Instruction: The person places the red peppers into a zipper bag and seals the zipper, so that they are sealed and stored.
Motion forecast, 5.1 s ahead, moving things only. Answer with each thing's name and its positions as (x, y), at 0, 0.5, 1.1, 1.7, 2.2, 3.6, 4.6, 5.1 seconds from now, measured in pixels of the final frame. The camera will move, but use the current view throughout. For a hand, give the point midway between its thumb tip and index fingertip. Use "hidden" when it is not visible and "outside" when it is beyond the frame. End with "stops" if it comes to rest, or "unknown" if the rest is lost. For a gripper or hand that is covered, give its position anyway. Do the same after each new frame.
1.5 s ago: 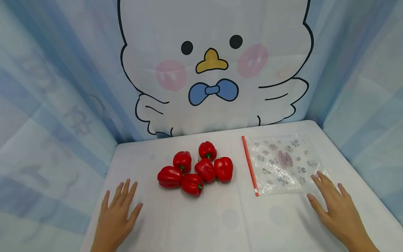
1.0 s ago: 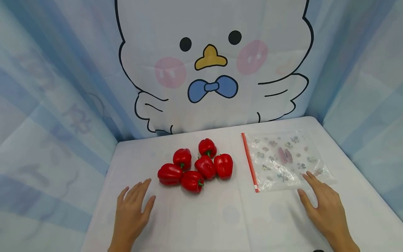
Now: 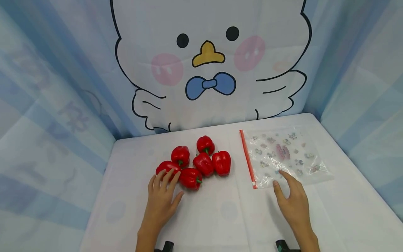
clear zipper bag with red zipper: (281, 156) (281, 156) (281, 156) (281, 156) (281, 156) (283, 162) (285, 163) (282, 165)
red bell pepper: (190, 178) (190, 178) (190, 178) (191, 180) (191, 181) (235, 176) (249, 172) (250, 173)
left hand: (183, 183) (191, 182) (193, 181) (192, 181) (191, 182) (238, 172) (250, 169) (252, 170)
right hand: (277, 176) (266, 174) (256, 171) (254, 172) (257, 172) (263, 181) stops

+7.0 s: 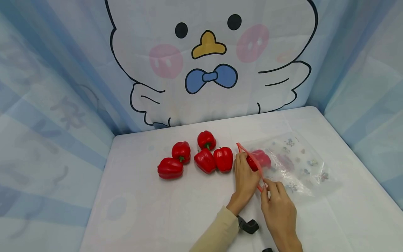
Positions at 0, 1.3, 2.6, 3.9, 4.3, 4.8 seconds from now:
red bell pepper: (258, 160) (259, 154) (265, 156) stops
left hand: (254, 161) (253, 154) (260, 157) (244, 161) (228, 158) (212, 160)

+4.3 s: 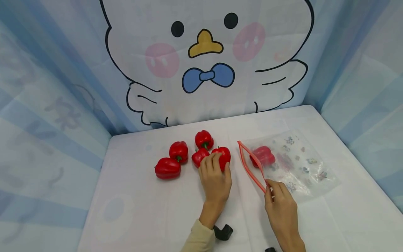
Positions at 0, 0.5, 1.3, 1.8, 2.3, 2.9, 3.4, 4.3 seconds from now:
red bell pepper: (202, 160) (202, 160) (203, 161) (203, 159) (216, 160) (230, 168) (239, 172) (248, 168)
left hand: (226, 158) (209, 159) (206, 159) (206, 158) (217, 158) (230, 168) (241, 171) (250, 167)

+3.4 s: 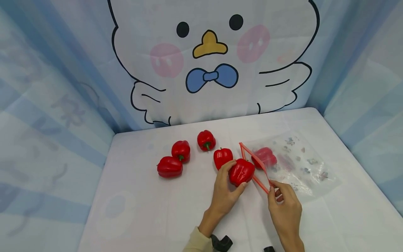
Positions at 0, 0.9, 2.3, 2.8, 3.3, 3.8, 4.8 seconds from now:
red bell pepper: (241, 172) (249, 169) (257, 162) (258, 159) (261, 158) stops
left hand: (243, 171) (251, 168) (257, 162) (256, 160) (258, 162) stops

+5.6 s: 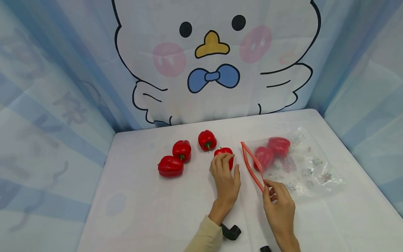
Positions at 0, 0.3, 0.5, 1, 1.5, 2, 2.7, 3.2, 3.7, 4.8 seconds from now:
red bell pepper: (224, 159) (225, 159) (225, 158) (224, 156) (224, 156) (229, 157) (244, 164) (250, 169) (255, 170) (258, 163)
left hand: (236, 159) (230, 157) (228, 157) (228, 157) (227, 157) (231, 158) (246, 166) (252, 171) (256, 172) (257, 164)

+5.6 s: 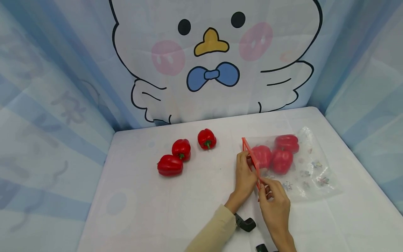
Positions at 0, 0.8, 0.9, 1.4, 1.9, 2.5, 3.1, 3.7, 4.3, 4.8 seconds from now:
left hand: (259, 159) (260, 156) (259, 156) (251, 159) (230, 154) (194, 147) (167, 156) (166, 158) (163, 158) (170, 153)

